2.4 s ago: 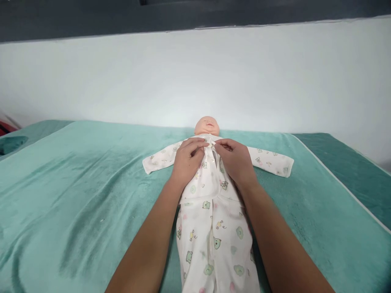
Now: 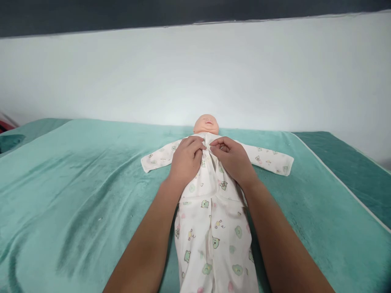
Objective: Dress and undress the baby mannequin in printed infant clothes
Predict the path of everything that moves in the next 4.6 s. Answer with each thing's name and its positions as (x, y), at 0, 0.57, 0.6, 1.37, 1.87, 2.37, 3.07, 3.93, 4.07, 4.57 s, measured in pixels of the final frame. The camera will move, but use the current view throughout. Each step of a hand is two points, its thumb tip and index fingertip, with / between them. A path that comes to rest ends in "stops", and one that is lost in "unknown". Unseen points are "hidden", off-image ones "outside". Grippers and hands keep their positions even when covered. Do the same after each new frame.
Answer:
left hand: (198, 148)/(207, 150) (197, 149)/(209, 150) (197, 149)/(209, 149) (200, 147)/(210, 130) (201, 147)/(212, 136) (202, 152)/(211, 154) (215, 161)/(214, 164) (214, 158)/(213, 165) (215, 158)/(213, 166) (219, 166)/(213, 168)
right hand: (213, 147)/(212, 148) (218, 147)/(211, 147) (218, 147)/(211, 147) (213, 143)/(207, 137) (214, 140)/(206, 135) (224, 147)/(226, 153) (220, 163)/(232, 170) (218, 158)/(222, 173) (219, 158)/(221, 172) (220, 154)/(222, 166)

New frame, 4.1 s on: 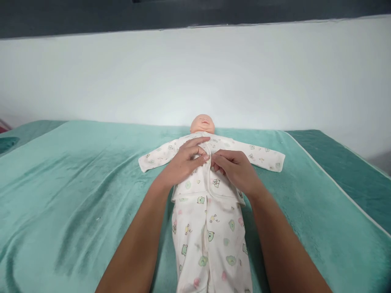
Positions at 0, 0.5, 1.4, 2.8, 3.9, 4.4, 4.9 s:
left hand: (210, 155)/(208, 163) (214, 163)/(208, 166) (203, 163)/(208, 165) (202, 149)/(210, 143) (200, 144)/(208, 139) (191, 143)/(198, 140) unknown
right hand: (213, 155)/(216, 169) (214, 152)/(217, 163) (212, 151)/(215, 162) (212, 150)/(207, 148) (214, 139)/(208, 140) (220, 141)/(214, 137) (271, 158)/(273, 155)

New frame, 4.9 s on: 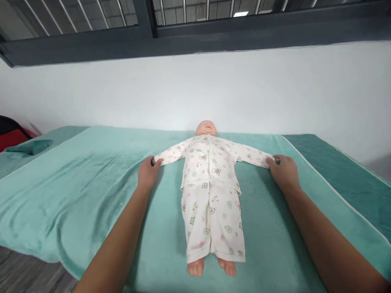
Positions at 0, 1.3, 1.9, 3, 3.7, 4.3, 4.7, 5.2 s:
white printed baby pants: (211, 212) (211, 212) (211, 212) (207, 216) (208, 218) (209, 219) (209, 218) (212, 214)
right hand: (267, 158)/(269, 156) (269, 160)/(269, 152) (233, 184)/(231, 188) (210, 260)/(203, 264) (241, 264)/(237, 264) (252, 195)/(252, 196) (229, 162)/(230, 168) (232, 167)/(231, 161)

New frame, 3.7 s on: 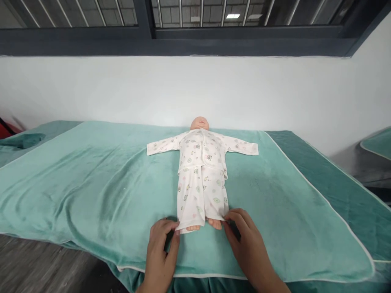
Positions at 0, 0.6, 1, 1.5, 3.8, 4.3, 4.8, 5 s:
bundle of white clothes with teal print: hidden hidden hidden hidden (202, 166) (235, 168) (271, 175) (279, 177)
left hand: (176, 232)/(179, 224) (171, 175)/(171, 171) (187, 150)/(190, 152) (193, 148)/(194, 147) (202, 175)/(183, 150) (226, 193)/(216, 159) (185, 167)/(186, 162) (185, 157)/(188, 153)
right hand: (227, 222)/(225, 222) (237, 175)/(238, 176) (220, 151)/(221, 156) (222, 154)/(222, 150) (209, 190)/(205, 153) (230, 169)/(225, 154) unknown

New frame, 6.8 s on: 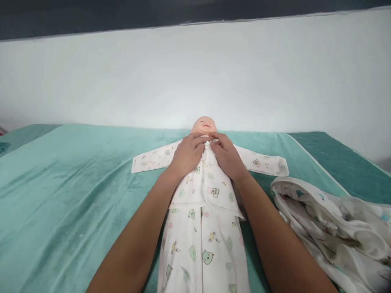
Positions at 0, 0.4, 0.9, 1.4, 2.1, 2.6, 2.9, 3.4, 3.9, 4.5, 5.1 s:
left hand: (200, 144)/(213, 139) (199, 144)/(206, 140) (195, 151)/(206, 147) (196, 150)/(207, 146) (196, 150)/(209, 145) (196, 150)/(211, 148) (196, 150)/(209, 147) (196, 150)/(209, 147) (202, 157)/(204, 164) (206, 167)/(205, 170) (205, 166)/(203, 171)
right hand: (212, 143)/(207, 134) (220, 144)/(212, 142) (217, 158)/(205, 151) (214, 160)/(206, 151) (211, 161)/(204, 151) (211, 160)/(208, 145) (210, 160)/(207, 147) (212, 160)/(213, 142) (216, 158)/(212, 159) (209, 162)/(209, 168) (208, 164)/(206, 169)

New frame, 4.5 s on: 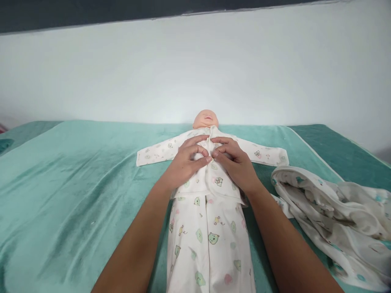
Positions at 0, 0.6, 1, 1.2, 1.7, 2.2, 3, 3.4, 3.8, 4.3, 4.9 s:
left hand: (210, 156)/(209, 160) (210, 156)/(207, 161) (210, 157)/(207, 161) (209, 157)/(207, 161) (212, 158)/(207, 161) (211, 156)/(210, 161) (212, 157)/(213, 157) (213, 158)/(211, 159) (167, 135)/(167, 138) (182, 141)/(182, 137) (177, 143)/(179, 141)
right hand: (213, 152)/(213, 158) (213, 153)/(211, 159) (213, 154)/(210, 159) (212, 156)/(210, 161) (213, 157)/(210, 162) (213, 159)/(213, 162) (214, 155)/(213, 160) (211, 153)/(215, 159) (253, 138)/(254, 146) (226, 147)/(221, 140) (238, 155)/(228, 139)

